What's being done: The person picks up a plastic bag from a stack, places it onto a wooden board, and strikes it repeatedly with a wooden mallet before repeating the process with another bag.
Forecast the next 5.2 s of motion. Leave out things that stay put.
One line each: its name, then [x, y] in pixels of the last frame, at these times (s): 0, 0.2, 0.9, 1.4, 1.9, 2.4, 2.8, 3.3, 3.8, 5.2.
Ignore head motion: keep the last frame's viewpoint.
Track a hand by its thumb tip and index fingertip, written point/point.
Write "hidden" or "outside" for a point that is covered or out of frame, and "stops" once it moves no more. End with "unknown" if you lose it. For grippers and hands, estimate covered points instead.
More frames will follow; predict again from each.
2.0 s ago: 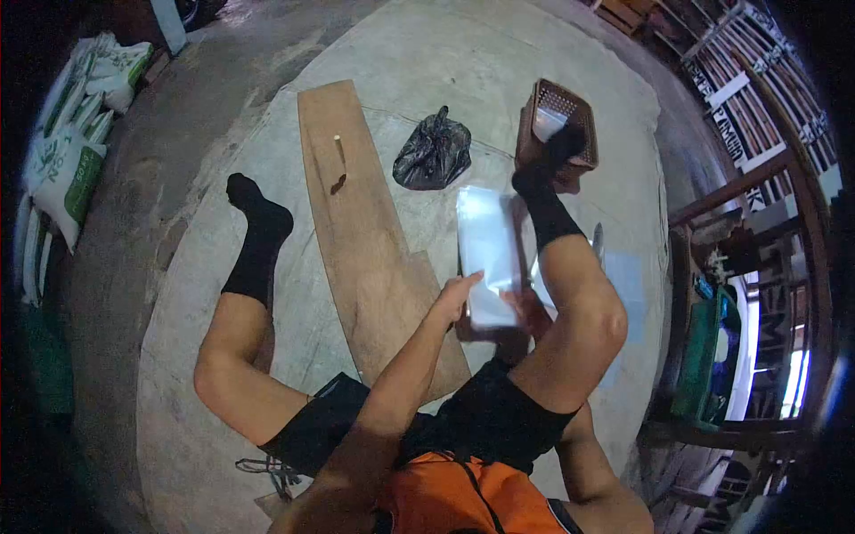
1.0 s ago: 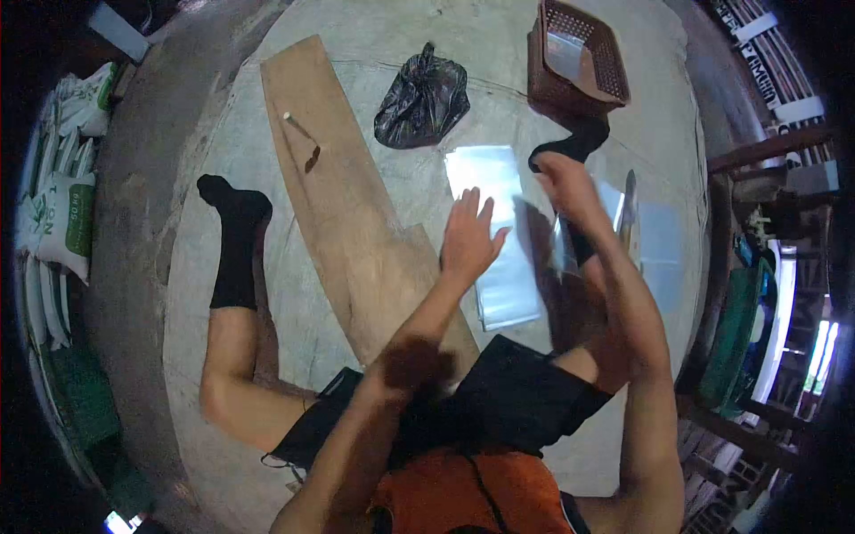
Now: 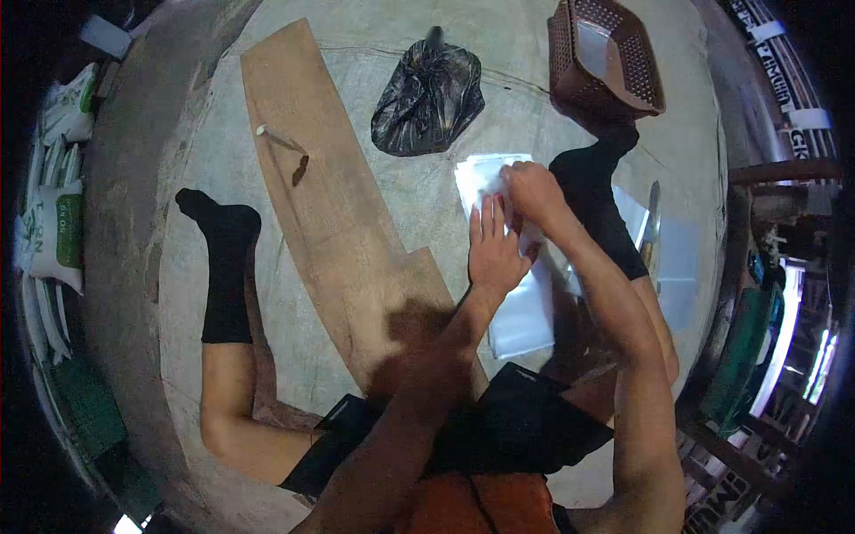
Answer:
clear plastic bag: hidden hidden hidden hidden hidden [507, 229] [564, 232] [412, 244] [515, 237] [396, 265]
left hand: [535, 243]/[512, 206] [538, 241]/[514, 205] [537, 242]/[513, 206] [536, 244]/[512, 209] [538, 243]/[513, 212] [518, 250]/[489, 215] [459, 358]/[468, 336] [342, 342]/[336, 332] [514, 309]/[505, 318] [472, 341]/[462, 315]
right hand: [509, 183]/[508, 176] [509, 181]/[509, 173] [507, 187]/[509, 171] [509, 191]/[510, 176] [513, 186]/[512, 173] [523, 199]/[521, 192] [574, 361]/[566, 358] [471, 303]/[470, 292] [508, 174]/[506, 167] [534, 360]/[530, 345]

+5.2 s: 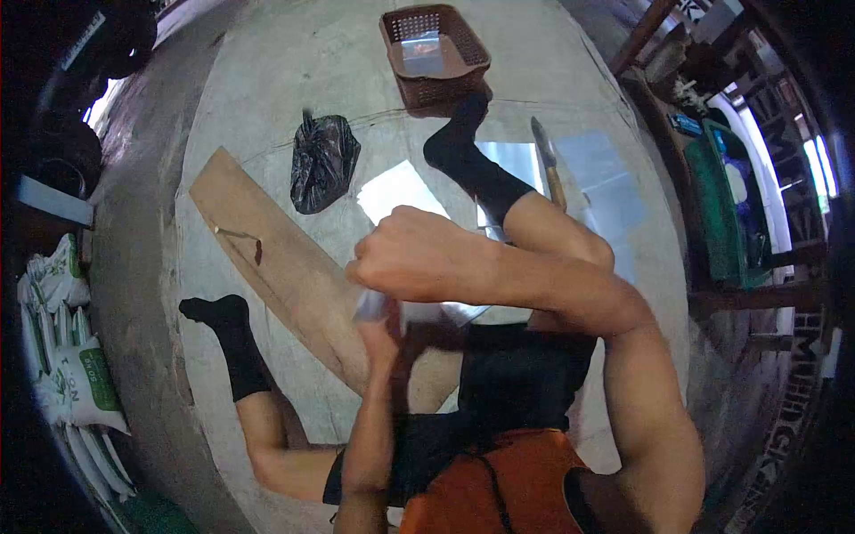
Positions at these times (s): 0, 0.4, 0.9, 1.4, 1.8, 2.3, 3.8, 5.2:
clear plastic bag: [377, 304] [371, 323] [337, 319] [328, 344] [348, 336] [303, 294] stops
wooden-handled awl: [231, 234] [231, 234] [231, 234] [231, 234] [231, 234] [231, 234] hidden [310, 285]
left hand: [399, 303]/[386, 290] [315, 362]/[312, 355] [302, 358]/[306, 353] [249, 336]/[256, 336] [335, 316]/[333, 289] [341, 314]/[339, 280] [340, 300]/[337, 275] [338, 307]/[343, 281]
right hand: [389, 269]/[384, 262] [414, 282]/[405, 272] [405, 278]/[401, 275] [434, 334]/[445, 341] [410, 371]/[413, 375] [357, 310]/[367, 314] [276, 322]/[276, 319] [312, 316]/[310, 311]

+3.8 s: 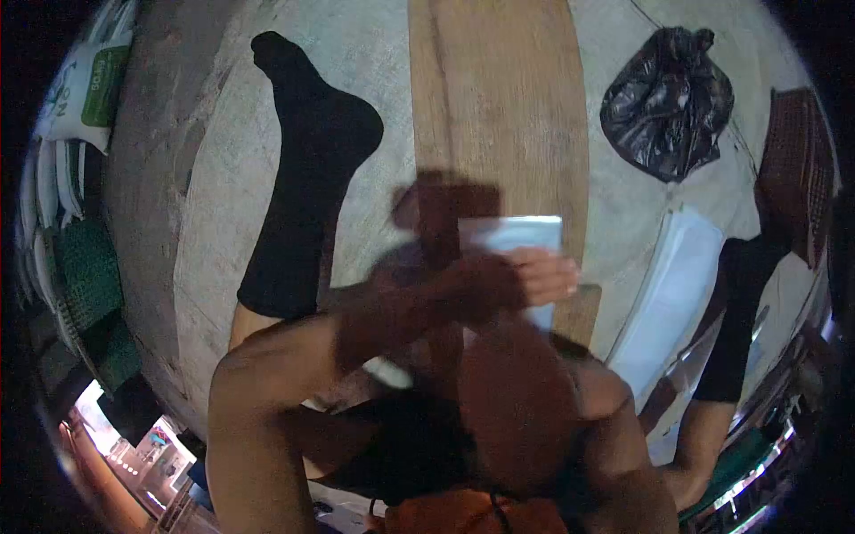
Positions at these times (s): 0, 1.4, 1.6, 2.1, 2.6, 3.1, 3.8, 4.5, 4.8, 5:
wooden-handled awl: hidden [544, 287] [542, 290] [507, 312] [475, 331] [492, 345] [557, 313] [540, 377] hidden hidden
left hand: [531, 300]/[571, 287] [521, 308]/[564, 291] [517, 311]/[559, 290] [537, 301]/[574, 288] [523, 327]/[562, 314] [518, 328]/[554, 315] [517, 348]/[556, 304] [515, 347]/[543, 322] [511, 349]/[552, 327] [504, 338]/[547, 320]
right hand: [485, 409]/[480, 383] [524, 388]/[527, 375] [518, 411]/[511, 397] [503, 453]/[473, 436] [438, 379]/[453, 376] [485, 377]/[493, 391] [514, 389]/[522, 394] [512, 436]/[523, 436] [494, 448]/[510, 444] [479, 449]/[498, 445]

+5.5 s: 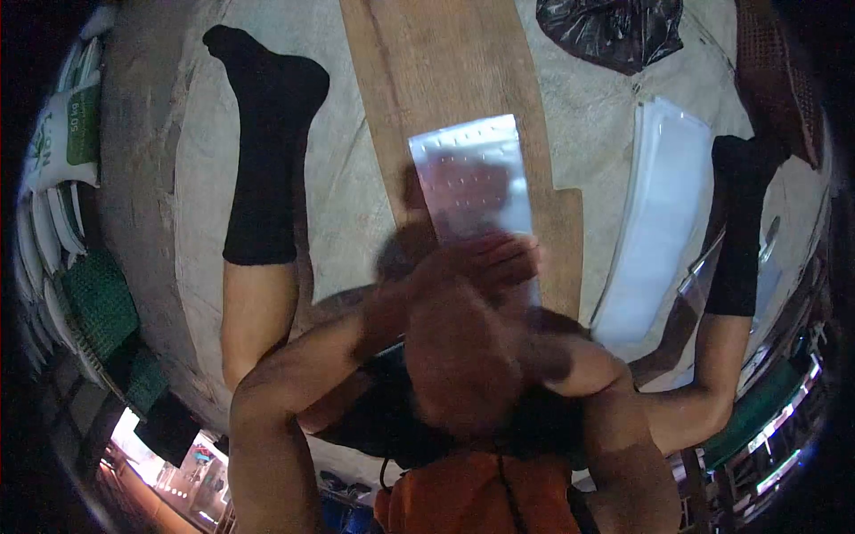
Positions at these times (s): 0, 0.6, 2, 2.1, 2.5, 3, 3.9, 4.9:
wooden-handled awl: hidden hidden hidden hidden [520, 267] [505, 294] [487, 325] [558, 348]
left hand: [500, 293]/[537, 259] [498, 279]/[532, 240] [519, 210]/[531, 144] [518, 214]/[531, 142] [518, 216]/[531, 139] [528, 215]/[534, 141] [510, 242]/[525, 165] [501, 245]/[527, 170]
right hand: [435, 395]/[463, 389] [470, 372]/[497, 366] [507, 410]/[512, 386] [505, 409]/[508, 384] [496, 413]/[496, 386] [485, 425]/[479, 399] [548, 395]/[531, 401] [555, 429]/[542, 413]

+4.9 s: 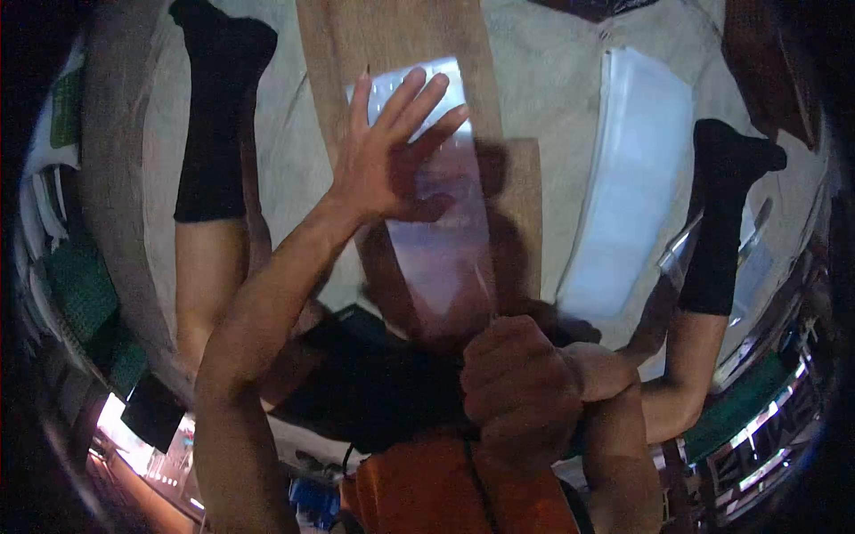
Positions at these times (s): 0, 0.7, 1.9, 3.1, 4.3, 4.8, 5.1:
left hand: [441, 200]/[464, 113] [458, 234]/[470, 148] [460, 251]/[469, 169] [434, 214]/[391, 148] [455, 195]/[459, 109] [453, 200]/[460, 106] [461, 202]/[459, 109]
right hand: [485, 414]/[471, 393] [421, 327]/[433, 322] [409, 360]/[421, 358] [539, 177]/[547, 184] [443, 399]/[457, 382] [444, 324]/[455, 331] [443, 307]/[457, 326]

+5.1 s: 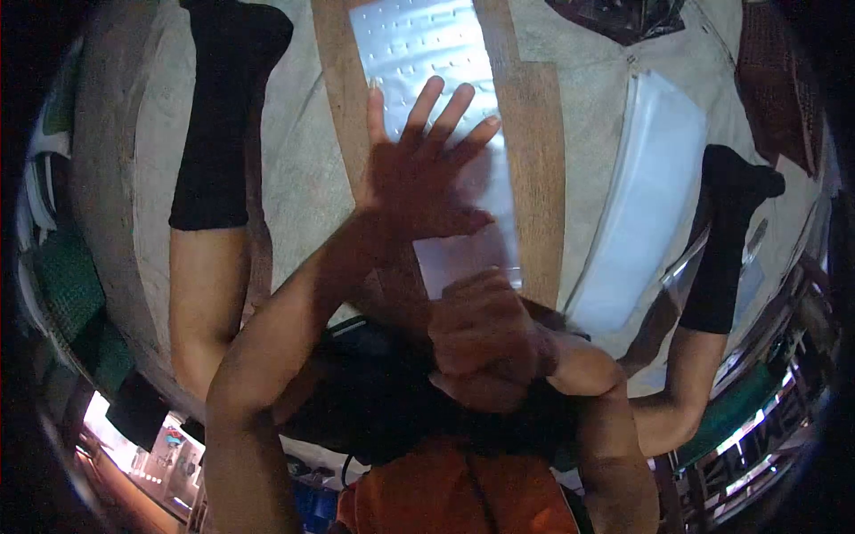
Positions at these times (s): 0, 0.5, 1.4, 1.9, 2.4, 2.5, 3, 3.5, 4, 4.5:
clear plastic bag: [448, 154] [448, 154] [448, 154] [448, 154] [448, 154] [448, 154] [448, 154] [448, 154] [448, 154] [441, 135]
wooden-handled awl: hidden [431, 338] [488, 344] [519, 347] [508, 298] [504, 306] [477, 354] [364, 221] outside outside
left hand: [481, 218]/[490, 124] [493, 216]/[487, 124] [468, 235]/[492, 149] [476, 229]/[493, 145] [482, 255]/[503, 175] [483, 250]/[503, 169] [482, 257]/[496, 176] [491, 252]/[499, 168] [487, 241]/[483, 158] [489, 265]/[494, 168]
right hand: [467, 328]/[480, 346] [456, 330]/[470, 358] [450, 387]/[432, 378] [479, 373]/[475, 369] [486, 359]/[491, 353] [474, 382]/[473, 372] [459, 419]/[457, 405] [431, 401]/[439, 391] [156, 3]/outside [419, 17]/outside

